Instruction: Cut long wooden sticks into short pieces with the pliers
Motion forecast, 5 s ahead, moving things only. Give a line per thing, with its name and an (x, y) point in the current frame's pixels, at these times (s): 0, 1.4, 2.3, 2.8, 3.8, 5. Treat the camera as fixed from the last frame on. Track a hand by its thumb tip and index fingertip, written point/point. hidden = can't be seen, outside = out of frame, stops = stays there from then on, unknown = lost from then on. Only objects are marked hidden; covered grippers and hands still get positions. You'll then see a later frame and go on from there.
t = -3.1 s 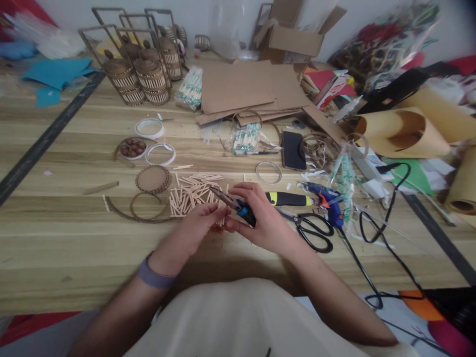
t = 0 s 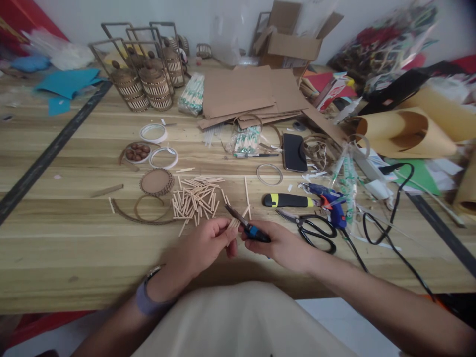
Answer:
blue-handled pliers: (251, 229) (250, 229) (252, 227) (268, 207) (247, 203) (245, 202)
shorter wooden stick: (242, 218) (242, 216) (245, 213) (231, 202) (226, 208) hidden
bunch of short wooden stick pieces: (232, 227) (232, 223) (233, 221) (222, 208) (224, 208) (200, 193)
left hand: (240, 227)/(235, 248) (237, 222)/(231, 243) (238, 220)/(230, 241) (226, 208)/(226, 223) (227, 210)/(226, 223) (201, 196)/(202, 206)
right hand: (248, 245)/(249, 245) (247, 250)/(242, 243) (247, 244)/(245, 240) (262, 212)/(258, 209) (235, 208)/(242, 211) (250, 208)/(247, 201)

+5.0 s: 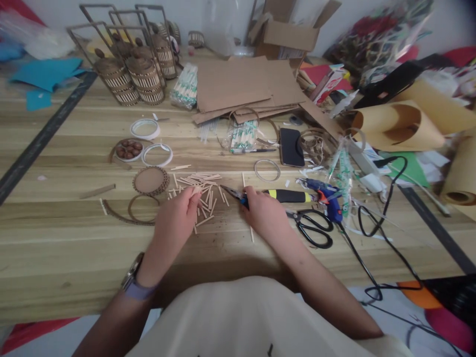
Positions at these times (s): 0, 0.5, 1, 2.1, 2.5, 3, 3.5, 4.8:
blue-handled pliers: (242, 199) (242, 200) (253, 187) (246, 211) (261, 230) (254, 232) stops
long wooden stick: (248, 206) (246, 202) (243, 215) (217, 179) (230, 186) (245, 204) (246, 208) (250, 210)
short wooden stick piece: hidden (202, 193) (230, 218) (222, 214) (225, 220) (232, 230) (234, 233) (236, 232)
left hand: (198, 194)/(199, 205) (203, 201)/(204, 191) (236, 217)/(238, 224) (230, 203)/(229, 208) (234, 216)/(232, 221) (240, 228)/(243, 241) (245, 233)/(247, 243) (245, 233)/(243, 248)
right hand: (248, 206)/(245, 198) (251, 205)/(249, 203) (244, 198)/(245, 199) (232, 227)/(238, 215) (256, 245)/(252, 241) (255, 250)/(245, 244) (253, 246)/(247, 244) (254, 253)/(246, 245)

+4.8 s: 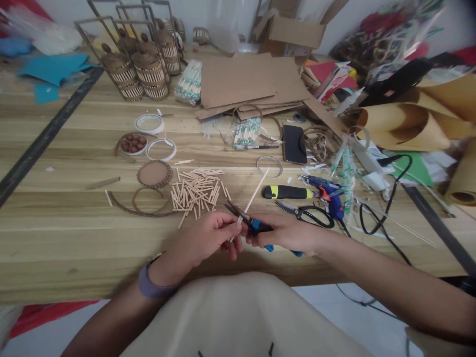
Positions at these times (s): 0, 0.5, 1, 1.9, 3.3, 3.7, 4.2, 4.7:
blue-handled pliers: (254, 225) (252, 224) (252, 224) (252, 223) (249, 203) (244, 202) (241, 201) (255, 203)
long wooden stick: (252, 199) (253, 197) (251, 200) (252, 198) (240, 204) (237, 203) (234, 202) (245, 209)
short wooden stick piece: (237, 224) (237, 222) (237, 221) (236, 219) hidden hidden hidden (226, 202)
left hand: (247, 224)/(244, 239) (243, 223)/(241, 236) (246, 223)/(242, 238) (241, 218)/(233, 239) (224, 210)/(228, 214) (220, 210)/(224, 217) (218, 210)/(222, 216) (229, 202)/(228, 216)

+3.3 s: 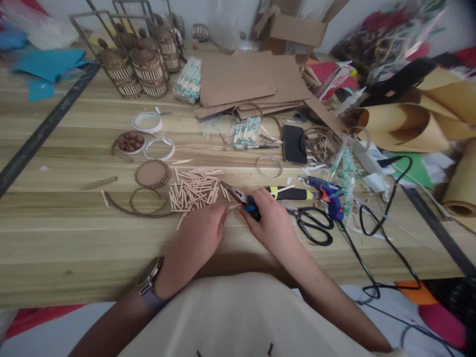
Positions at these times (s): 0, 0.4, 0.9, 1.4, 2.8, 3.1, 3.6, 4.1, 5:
blue-handled pliers: (248, 204) (244, 203) (240, 202) (255, 205) (240, 207) (240, 209) (240, 224) (256, 219) (251, 222)
long wooden stick: (239, 205) (236, 204) (234, 203) (244, 211) (223, 184) (224, 183) (221, 182) (217, 181) (240, 205)
short wooden stick piece: hidden hidden hidden (226, 203) hidden (225, 213) (224, 206) (215, 206) (229, 223)
left hand: (223, 211)/(227, 215) (219, 211)/(223, 218) (217, 211)/(221, 217) (228, 203)/(227, 217) (236, 207)/(237, 213) (233, 205)/(236, 212) (233, 203)/(234, 212) (225, 202)/(225, 214) (238, 222)/(243, 234)
right hand: (240, 205)/(245, 209) (236, 205)/(243, 207) (234, 203)/(239, 204) (246, 209)/(243, 208) (226, 220)/(232, 189) (228, 223)/(231, 199) (235, 231)/(230, 232) (257, 241)/(248, 229) unknown

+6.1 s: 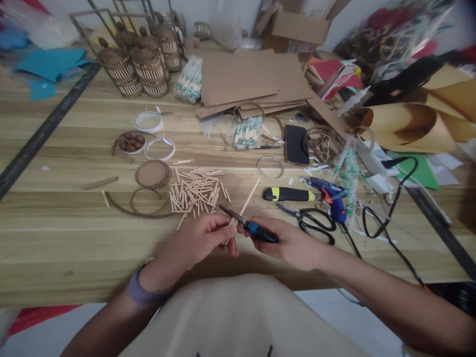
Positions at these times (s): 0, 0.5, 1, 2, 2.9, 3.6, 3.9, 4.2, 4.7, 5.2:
blue-handled pliers: (251, 227) (250, 226) (250, 225) (243, 197) (236, 193) (232, 187) (256, 182) (242, 195) (245, 196) (238, 197)
long wooden stick: (244, 208) (243, 207) (245, 207) (235, 203) (229, 201) (229, 198) (246, 196) (234, 209) (231, 201) (231, 199)
short wooden stick piece: (231, 225) (231, 222) (231, 220) hidden hidden hidden (220, 195) (227, 203) (226, 204) (225, 206)
left hand: (241, 226)/(243, 240) (239, 220)/(238, 241) (243, 219)/(240, 234) (218, 210)/(222, 213) (212, 209)/(217, 213) (214, 204)/(219, 208) (227, 197)/(224, 210) (245, 202)/(236, 212) (240, 203)/(236, 212) (237, 199)/(237, 206)
right hand: (257, 247)/(248, 240) (256, 250)/(237, 234) (255, 250)/(244, 240) (238, 203)/(240, 194) (234, 198)/(238, 194) (231, 192)/(236, 189) (244, 196)/(247, 193) (240, 205)/(235, 196) (235, 206)/(231, 180) (223, 214)/(230, 180)

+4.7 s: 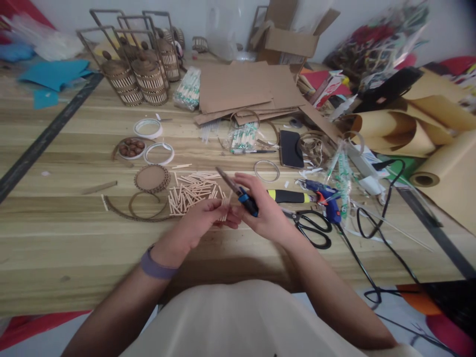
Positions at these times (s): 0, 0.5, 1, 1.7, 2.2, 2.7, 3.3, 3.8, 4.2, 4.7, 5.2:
blue-handled pliers: (242, 197) (236, 199) (262, 228) (250, 225) (247, 223) (245, 225) (244, 226) (244, 222) (259, 204) (241, 210) (242, 200)
long wooden stick: (228, 203) (229, 201) (229, 204) (236, 212) (236, 212) (237, 211) (235, 213) (236, 209) (231, 205) (229, 212) (230, 205)
short wooden stick piece: (224, 206) (223, 208) (221, 210) (227, 220) (227, 218) (225, 216) (224, 216) (223, 214) (220, 209) stops
left hand: (237, 204)/(233, 214) (235, 201)/(234, 208) (229, 209)/(233, 215) (238, 220)/(240, 234) (237, 220)/(239, 234) (232, 217)/(224, 235) (231, 214)/(223, 235) (229, 213)/(218, 234) (221, 212)/(216, 228) (220, 217)/(220, 222) (216, 210)/(218, 220)
right hand: (233, 208)/(229, 182) (221, 216)/(228, 182) (261, 241)/(254, 238) (247, 243)/(237, 233) (245, 242)/(236, 233) (243, 240)/(240, 237) (241, 245)/(236, 236) (241, 240)/(236, 232) (254, 211)/(250, 204) (241, 215)/(240, 213) (238, 205)/(238, 205)

